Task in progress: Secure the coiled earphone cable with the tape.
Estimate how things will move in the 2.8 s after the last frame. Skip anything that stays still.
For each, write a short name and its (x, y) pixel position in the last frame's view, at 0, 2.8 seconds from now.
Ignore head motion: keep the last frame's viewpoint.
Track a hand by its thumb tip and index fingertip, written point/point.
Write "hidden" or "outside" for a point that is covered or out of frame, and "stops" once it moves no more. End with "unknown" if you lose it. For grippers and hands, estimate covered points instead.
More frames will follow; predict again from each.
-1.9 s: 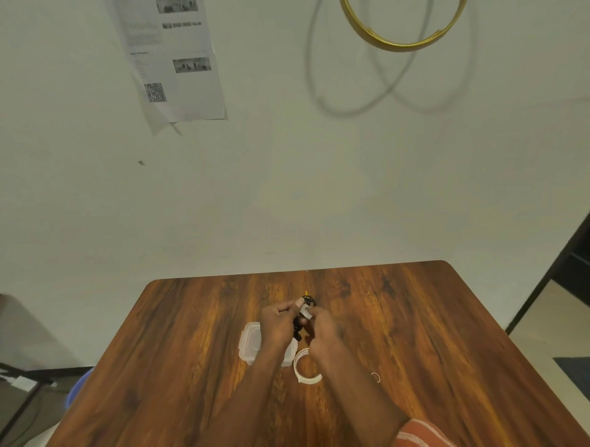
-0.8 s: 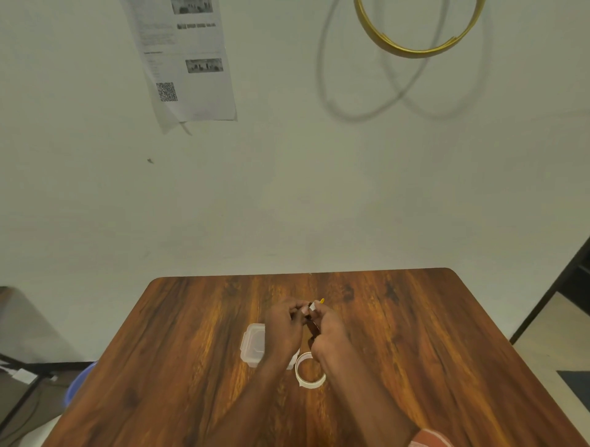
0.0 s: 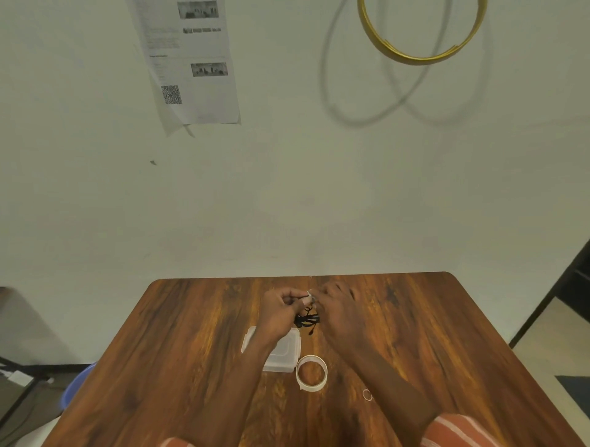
coiled black earphone cable: (308, 313) (304, 331)
left hand: (307, 299)/(308, 297) (265, 319)/(269, 315)
right hand: (319, 306)/(310, 293) (302, 325)/(302, 329)

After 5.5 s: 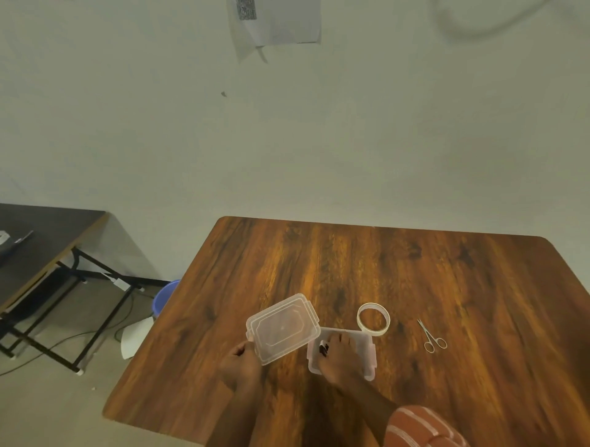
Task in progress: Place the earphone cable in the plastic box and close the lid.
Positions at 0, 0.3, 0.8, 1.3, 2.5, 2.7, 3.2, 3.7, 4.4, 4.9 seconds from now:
coiled black earphone cable: (324, 349) (323, 357) (339, 346) stops
clear plastic box with red latches: (342, 355) (342, 355) (342, 355) (342, 355) (341, 357) (341, 357) (343, 355) (346, 347) (346, 338) (341, 338)
clear plastic lid: (283, 328) (296, 324) (327, 322) (343, 330) (341, 350) (342, 350) (343, 348) (346, 341) (344, 332) (344, 332)
white tape roll: (373, 319) (373, 319) (373, 319) (373, 319) (373, 319) (373, 319) (373, 319) (373, 319) (385, 323) (341, 313)
left hand: (254, 346)/(256, 346) (266, 341)/(269, 339) (294, 329)/(302, 329) (302, 329)/(313, 329) (312, 354)/(312, 354) (311, 360)/(313, 362) (312, 349)/(310, 351) (313, 343)/(312, 344) (313, 330)/(314, 336) (312, 331)/(317, 336)
right hand: (302, 372)/(304, 356) (320, 361)/(322, 351) (370, 320)/(360, 325) (382, 329)/(374, 336) (373, 368)/(371, 363) (372, 371)/(370, 361) (371, 361)/(372, 356) (380, 334)/(376, 333) (398, 331)/(394, 330) (350, 331)/(349, 324)

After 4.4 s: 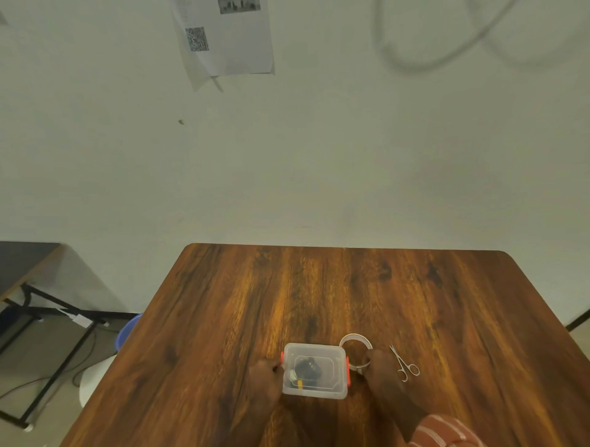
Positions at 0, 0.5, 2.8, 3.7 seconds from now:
clear plastic box with red latches: (315, 373) (309, 375) (338, 361) (337, 361)
white tape roll: (356, 352) (309, 347) (326, 348) (326, 348)
small metal scissors: (403, 364) (403, 364) (383, 341) (356, 359)
left hand: (281, 367)/(282, 373) (280, 368)/(285, 374) (303, 355)/(304, 352) (302, 358)/(306, 357)
right hand: (368, 361)/(365, 359) (317, 367)/(317, 359) (383, 350)/(383, 346) (363, 365)/(367, 357)

